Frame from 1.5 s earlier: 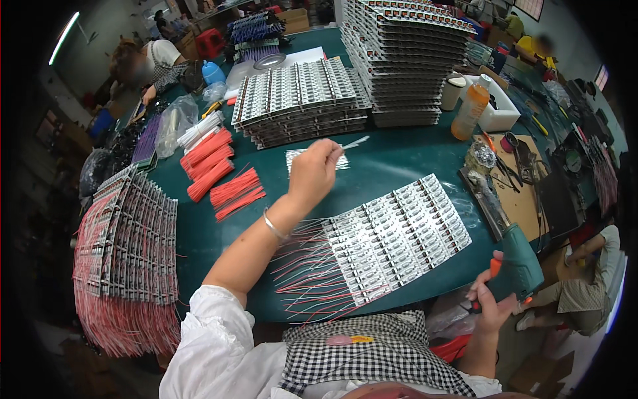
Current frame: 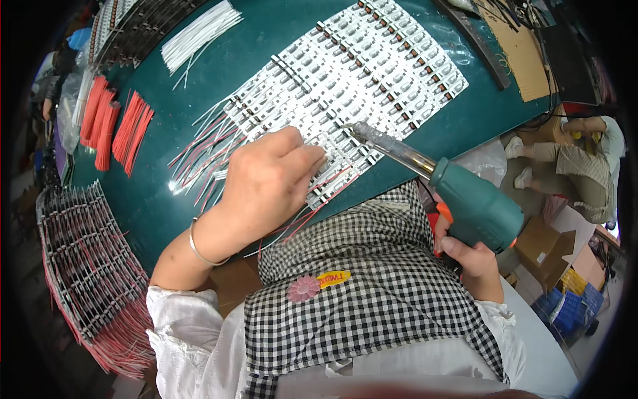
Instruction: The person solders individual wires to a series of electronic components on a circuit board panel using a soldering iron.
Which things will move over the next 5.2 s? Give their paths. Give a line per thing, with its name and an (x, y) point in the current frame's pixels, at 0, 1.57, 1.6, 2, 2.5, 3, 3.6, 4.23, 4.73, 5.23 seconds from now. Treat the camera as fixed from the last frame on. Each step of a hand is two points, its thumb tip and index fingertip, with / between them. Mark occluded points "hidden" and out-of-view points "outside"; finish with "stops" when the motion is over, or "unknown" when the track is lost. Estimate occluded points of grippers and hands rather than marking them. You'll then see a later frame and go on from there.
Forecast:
green soldering gun: (465, 198) (463, 203) (464, 204) (472, 208) (455, 214) (448, 220) (471, 217) (449, 228) (471, 222) (469, 229)
small bunch of white wires: (325, 158) hidden hidden hidden (336, 155) (336, 153) (339, 163) (344, 161) (344, 164) (349, 170)
left hand: (311, 160)/(318, 155) (314, 156)/(316, 156) (313, 157)/(314, 159) (311, 151)/(319, 147) (323, 162)/(329, 154) (319, 164)/(327, 161) (320, 165)/(329, 160) (330, 167)/(336, 162) (326, 171)/(332, 168) (329, 179)/(342, 171)
right hand: (439, 248)/(443, 192) (432, 247)/(433, 207) (432, 248)/(434, 207) (442, 254)/(443, 207) (432, 253)/(431, 226) (431, 247)/(430, 229) (441, 264)/(441, 219) (434, 260)/(433, 234) (442, 263)/(446, 222) (438, 269)/(453, 229)

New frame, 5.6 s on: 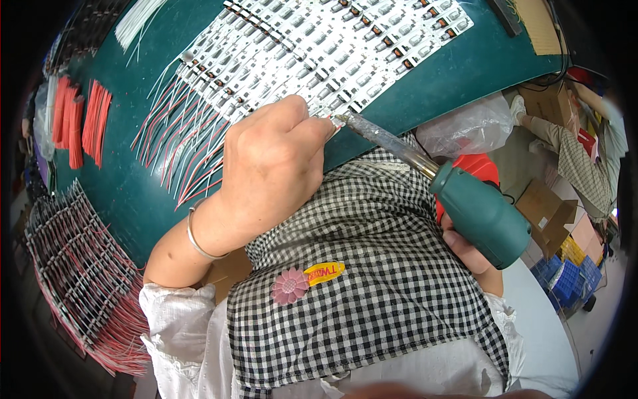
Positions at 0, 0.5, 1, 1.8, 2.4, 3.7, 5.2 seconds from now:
green soldering gun: (467, 201) (489, 190) (589, 95) hidden hidden (455, 65) (403, 69)
small bunch of red wires: hidden hidden hidden (101, 103) (98, 113) (219, 34) (233, 33)
left hand: (317, 133)/(326, 126) (315, 135)/(326, 130) (315, 136)/(320, 132) (114, 107)/(106, 109) (103, 117)/(100, 118) (216, 47)/(212, 38) (228, 43)/(225, 34)
right hand: (448, 235)/(449, 206) (454, 237)/(457, 191) (549, 126)/(546, 63) (539, 33)/(549, 8) (557, 87)/(558, 25) (423, 152)/(413, 68) (414, 178)/(389, 144)

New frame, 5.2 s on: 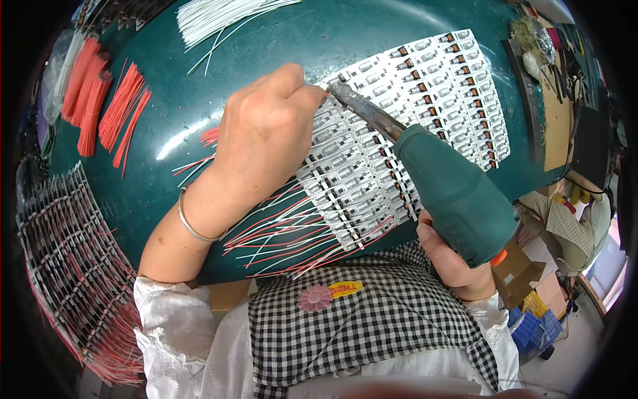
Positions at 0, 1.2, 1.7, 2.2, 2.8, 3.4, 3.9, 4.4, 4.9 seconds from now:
green soldering gun: (441, 178) (459, 187) (460, 177) (474, 146) (511, 166) (477, 145) (491, 145) (484, 138) (475, 140)
right hand: (428, 245)/(421, 226) (429, 246)/(431, 203) (431, 240)/(430, 224) (458, 217)/(471, 163) (473, 232)/(488, 165) (451, 217)/(465, 167) (466, 216)/(474, 154) (462, 213)/(473, 147) (454, 214)/(463, 155)

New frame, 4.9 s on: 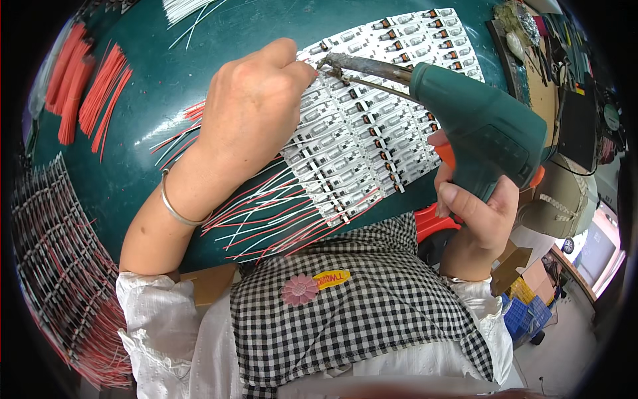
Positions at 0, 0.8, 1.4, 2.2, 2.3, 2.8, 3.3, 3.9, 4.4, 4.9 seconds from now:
green soldering gun: (467, 114) (585, 160) (516, 154) (454, 204) (447, 202) (439, 203) (480, 201) (565, 171) (561, 148) (456, 206)
white circuit board panel: (379, 112) (379, 112) (374, 108) (391, 125) stops
small bunch of red wires: (315, 74) (311, 78) (288, 77) (325, 118) (327, 120) (327, 120) (319, 125) (309, 119) (315, 115) (318, 120)
left hand: (301, 79)/(307, 72) (304, 82)/(303, 82) (282, 74)/(282, 67) (309, 134)/(312, 123) (310, 134)/(314, 121) (312, 133)/(313, 122) (301, 139)/(307, 126) (289, 130)/(309, 120) (294, 114)/(308, 106) (299, 129)/(311, 118)
right hand: (447, 191)/(454, 130) (560, 188)/(562, 133) (478, 200)/(481, 144) (407, 243)/(416, 204) (404, 243)/(411, 205) (402, 242)/(408, 208) (420, 245)/(423, 212) (530, 200)/(535, 148) (525, 162)/(531, 122) (413, 243)/(420, 201)

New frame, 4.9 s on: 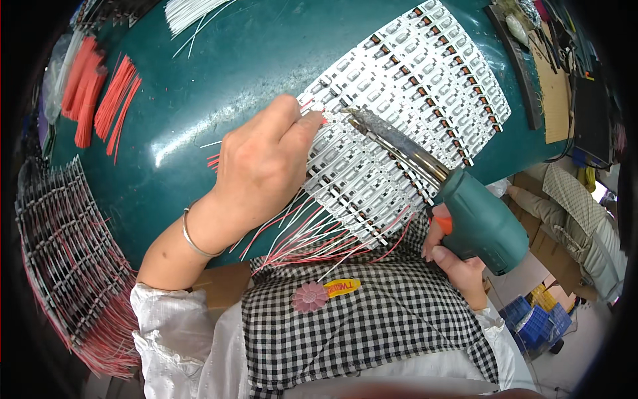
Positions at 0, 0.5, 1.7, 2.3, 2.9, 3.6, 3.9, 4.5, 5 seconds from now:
green soldering gun: (473, 209) (464, 196) (464, 194) (478, 185) (488, 165) (506, 161) (517, 165) (515, 160) (500, 163)
small bunch of red wires: (323, 121) (324, 119) (322, 118) (321, 115) (229, 159) (211, 184) (246, 167) (235, 151) (232, 158)
left hand: (304, 131)/(315, 119) (305, 131)/(314, 119) (301, 132)/(312, 118) (303, 127)/(311, 115) (310, 132)/(319, 119) (202, 187)/(209, 183) (235, 175)/(243, 168) (328, 116)/(334, 112) (329, 124)/(330, 118)
right hand: (428, 250)/(435, 205) (421, 240)/(425, 204) (424, 237)/(430, 197) (428, 231)/(437, 182) (451, 213)/(459, 165) (468, 205)/(473, 156) (479, 207)/(484, 157) (477, 201)/(481, 152) (462, 203)/(470, 156)

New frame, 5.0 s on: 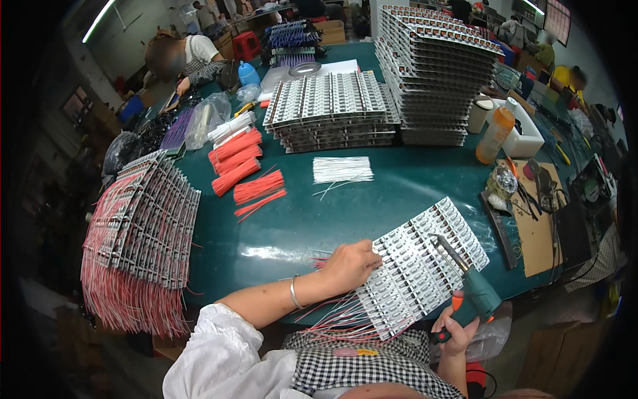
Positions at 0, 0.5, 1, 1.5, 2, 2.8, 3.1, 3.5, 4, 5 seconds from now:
green soldering gun: (477, 289) (460, 318) (451, 327) (452, 334) (453, 327) (459, 330) (455, 331) (451, 338) (462, 327) (454, 342)
small bunch of red wires: (320, 262) (376, 254) (378, 260) (382, 260) (383, 259) (386, 266) (386, 265) (386, 265) (386, 266) (389, 271)
left hand: (379, 263)/(380, 260) (366, 258)/(372, 254) (370, 263)/(375, 259) (373, 263)/(381, 259) (373, 263)/(382, 259) (370, 271)/(380, 267) (371, 271)/(381, 266) (377, 267)/(385, 265) (377, 269)/(384, 266) (376, 277)/(385, 271)
right hand: (450, 317)/(459, 290) (433, 343)/(443, 311) (420, 352)/(425, 335) (413, 359)/(416, 344) (419, 350)/(423, 331) (424, 356)/(428, 339) (424, 356)/(426, 333) (414, 361)/(419, 346) (425, 351)/(436, 325) (423, 363)/(425, 347)

